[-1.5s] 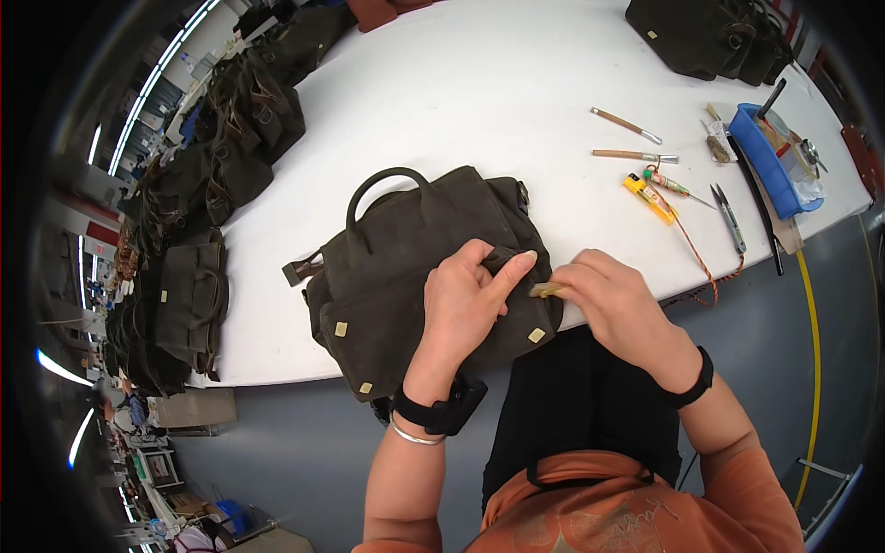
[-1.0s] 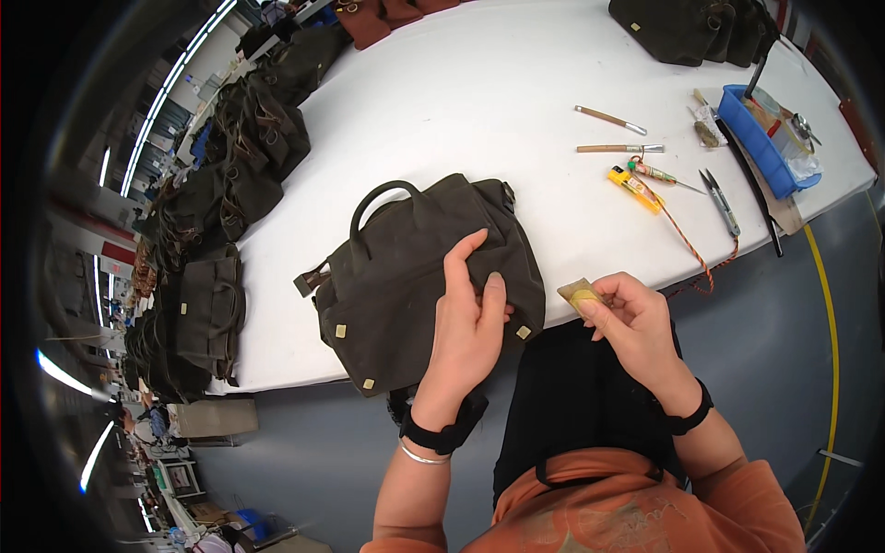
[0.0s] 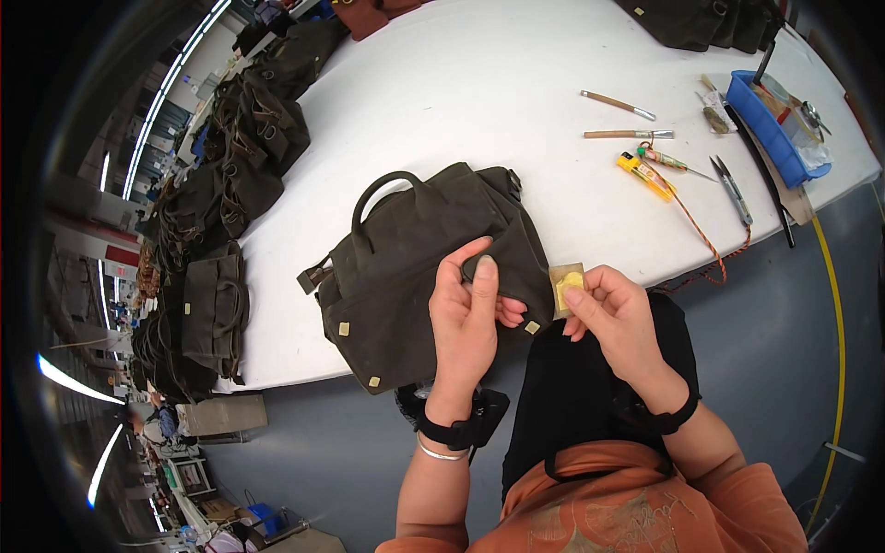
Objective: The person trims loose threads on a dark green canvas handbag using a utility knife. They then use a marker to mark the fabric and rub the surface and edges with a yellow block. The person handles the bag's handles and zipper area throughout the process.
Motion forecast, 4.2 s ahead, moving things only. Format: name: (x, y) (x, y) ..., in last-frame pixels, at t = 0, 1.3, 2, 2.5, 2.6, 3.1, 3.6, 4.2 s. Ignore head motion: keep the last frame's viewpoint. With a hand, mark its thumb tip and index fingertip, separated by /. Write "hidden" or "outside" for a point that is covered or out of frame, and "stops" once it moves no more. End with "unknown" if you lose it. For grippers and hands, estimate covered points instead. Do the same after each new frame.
dark green canvas handbag: (422, 272) (445, 272) (437, 262) (438, 245) (426, 253) (428, 239) stops
yellow rubbing block: (567, 289) (580, 269) (583, 189) stops
grey thread snips on an orange cord: (733, 192) (733, 192) (733, 192) (733, 192) (746, 168) (389, 353) (378, 353) (377, 354)
left hand: (489, 260)/(487, 243) (327, 344)/(332, 336) (322, 342)/(335, 345) (355, 337)/(369, 333) (357, 341)/(370, 338) (370, 343)/(379, 343) (378, 342)/(378, 342) (379, 341)/(378, 341)
right hand: (568, 291)/(569, 297) (591, 260)/(584, 272) (638, 194)/(644, 169) (763, 175)/(760, 167) (759, 164)/(752, 154) (424, 351)/(436, 330) (418, 350)/(430, 332) (412, 349)/(431, 339)

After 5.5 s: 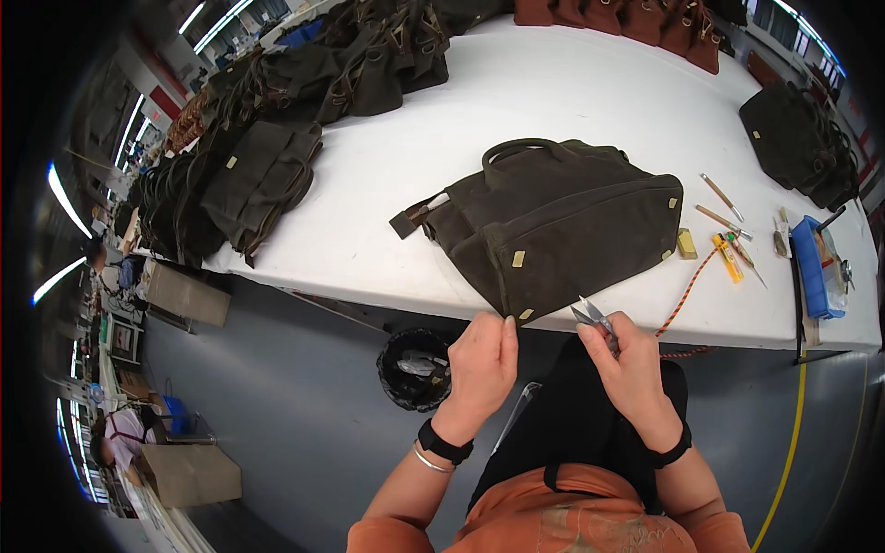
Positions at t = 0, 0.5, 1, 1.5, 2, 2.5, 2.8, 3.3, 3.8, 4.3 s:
dark green canvas handbag: (557, 225) (557, 225) (568, 226) (590, 213) (606, 212) (600, 214) (600, 211) (603, 215) (605, 214) (610, 211)
yellow rubbing block: (686, 243) (686, 243) (686, 243) (684, 242) (634, 297) (627, 316) (607, 343) (612, 336) (614, 352) (614, 365)
grey thread snips on an orange cord: (596, 321) (621, 318) (779, 282) (774, 291) stops
left hand: (508, 319)/(496, 335) (455, 315)/(443, 314) (501, 237)/(471, 284) (554, 233)/(560, 289) (579, 249)/(592, 304) (584, 254)/(592, 313) (583, 256)/(598, 307) (581, 255)/(596, 304) (575, 257)/(581, 296) (582, 216)/(537, 242)
right hand: (582, 329)/(601, 339) (604, 326)/(619, 335) (768, 283)/(775, 287) (680, 246)/(693, 250) (624, 304)/(641, 279) (608, 326)/(631, 308) (592, 352)/(609, 333) (595, 342)/(618, 327) (573, 358)/(583, 349) (603, 371)/(614, 360)

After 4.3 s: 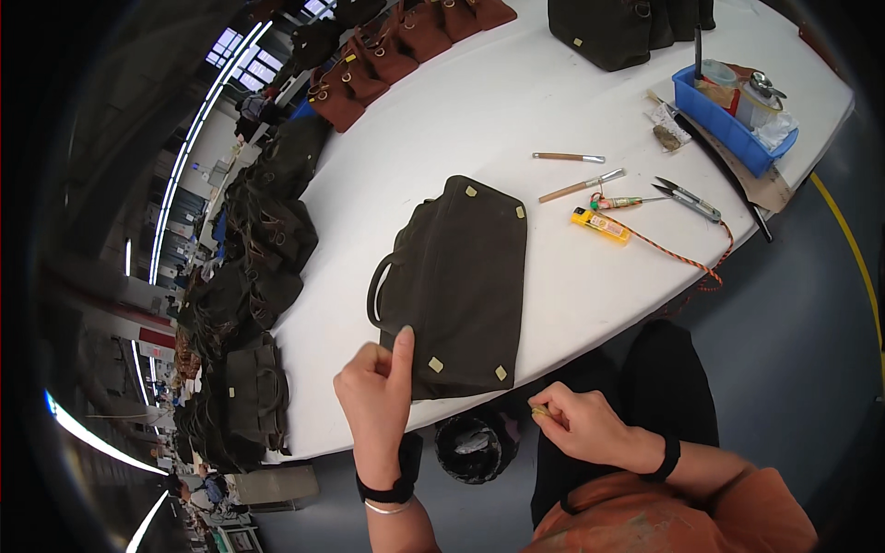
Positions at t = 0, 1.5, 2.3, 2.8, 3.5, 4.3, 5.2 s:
dark green canvas handbag: (451, 290) (451, 330) (452, 314) (457, 312) (454, 315) (456, 313) (447, 316)
yellow rubbing block: (539, 411) (541, 422) (522, 382) (521, 375) (539, 350) (524, 349) (451, 348)
left hand: (413, 332)/(401, 370) (426, 410)/(402, 384) (487, 351)/(469, 321) (495, 354)/(477, 324) (496, 353)/(482, 325) (493, 348)/(468, 311) (501, 350)/(474, 310)
right hand: (538, 416)/(542, 403) (543, 426)/(543, 416) (522, 378)/(522, 360) (522, 371)/(524, 358) (539, 342)/(541, 331) (529, 349)/(527, 330) (484, 357)/(471, 342)

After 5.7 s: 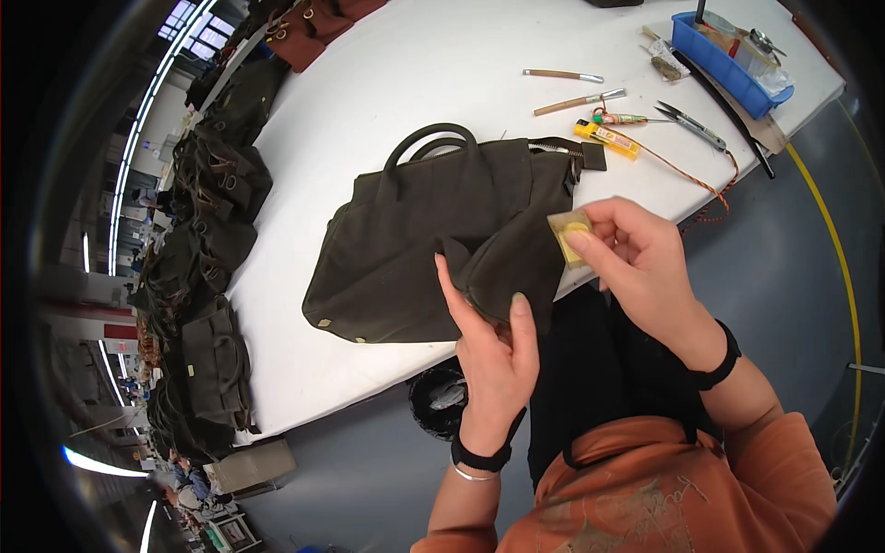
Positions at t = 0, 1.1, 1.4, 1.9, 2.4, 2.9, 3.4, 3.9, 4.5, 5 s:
dark green canvas handbag: (440, 242) (431, 240) (431, 240) (431, 239) (426, 238) (433, 238) (329, 208) (329, 245) (324, 242) (374, 252)
yellow rubbing block: (571, 236) (540, 330) (540, 322) (537, 327) (546, 330) (544, 300) (613, 298) (562, 331) (548, 344) (555, 331)
left hand: (521, 297)/(434, 258) (482, 292)/(424, 256) (483, 292)/(424, 257) (482, 290)/(423, 256) (480, 290)/(426, 254) (488, 290)/(430, 254) (242, 339)/(244, 311) (247, 342)/(237, 325) (333, 256)/(322, 255) (360, 265)/(382, 251)
right hand: (571, 238)/(569, 225) (537, 322)/(543, 316) (535, 319)/(542, 313) (533, 323)/(541, 316) (540, 325)/(545, 322) (538, 300)/(549, 303) (603, 292)/(611, 286) (556, 323)/(565, 320) (541, 338)/(551, 335) (548, 325)/(555, 323)

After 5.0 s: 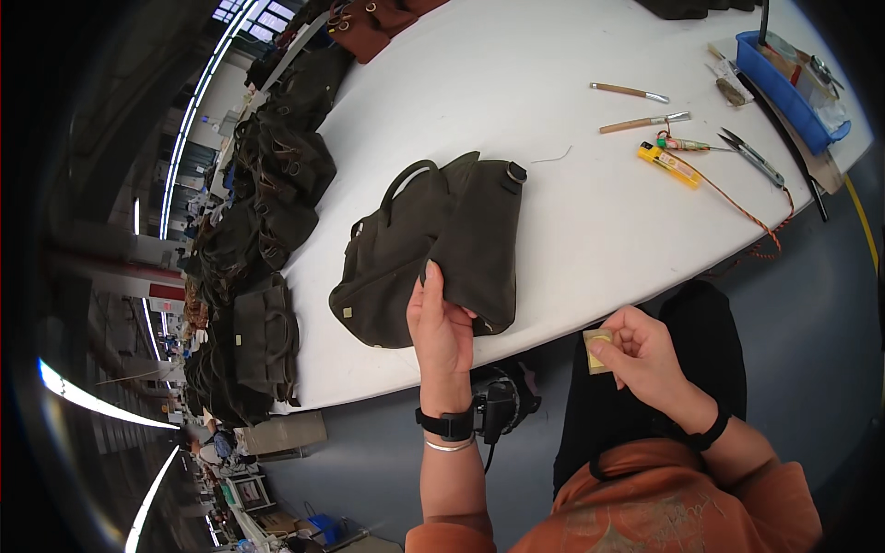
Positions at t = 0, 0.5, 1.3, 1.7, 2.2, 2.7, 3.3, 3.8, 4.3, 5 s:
dark green canvas handbag: (436, 252) (442, 253) (450, 258) (452, 257) (450, 261) (450, 261) (450, 261) (442, 264) (385, 301) (371, 300)
yellow rubbing block: (599, 350) (583, 344) (519, 315) (533, 300) (595, 279) (595, 282) (617, 227) (641, 157) stops
left hand: (422, 264)/(444, 252) (445, 273)/(463, 264) (490, 284)/(492, 262) (495, 285)/(491, 260) (415, 286)/(404, 272) (408, 290)/(398, 291) (343, 374)/(346, 376) (495, 297)/(460, 249) (373, 360)/(329, 341) (439, 354)/(438, 319)
right hand: (594, 343)/(600, 341) (579, 336)/(585, 336) (524, 293)/(545, 304) (538, 279)/(552, 289) (592, 262)/(606, 271) (592, 271)/(605, 276) (617, 228)/(625, 199) (643, 207)/(651, 154) (554, 225)/(555, 169) (533, 234)/(546, 161)

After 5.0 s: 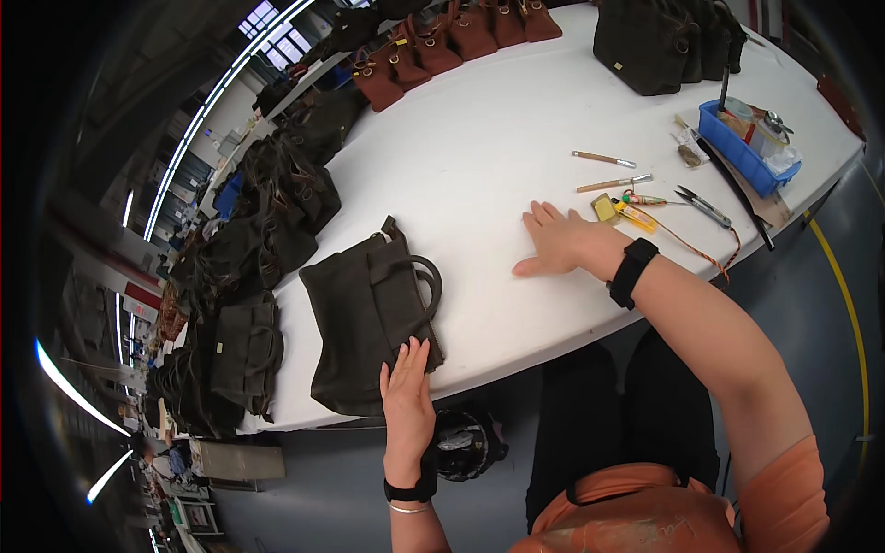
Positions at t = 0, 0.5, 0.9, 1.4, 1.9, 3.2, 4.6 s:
dark green canvas handbag: (366, 321) (354, 324) (356, 323) (396, 276) (432, 271) (462, 316) (463, 312)
left hand: (422, 377)/(424, 344) (397, 389)/(371, 367) (386, 387)/(376, 370) (361, 359)/(372, 343) (436, 371)/(432, 339) (497, 376)/(466, 324) (483, 329)/(459, 291)
right hand: (512, 275)/(527, 217) (528, 271)/(528, 235) (547, 229)/(549, 229) (428, 459)/(427, 452) (527, 411)/(533, 412) (467, 290)/(499, 286) (464, 276)/(462, 265)

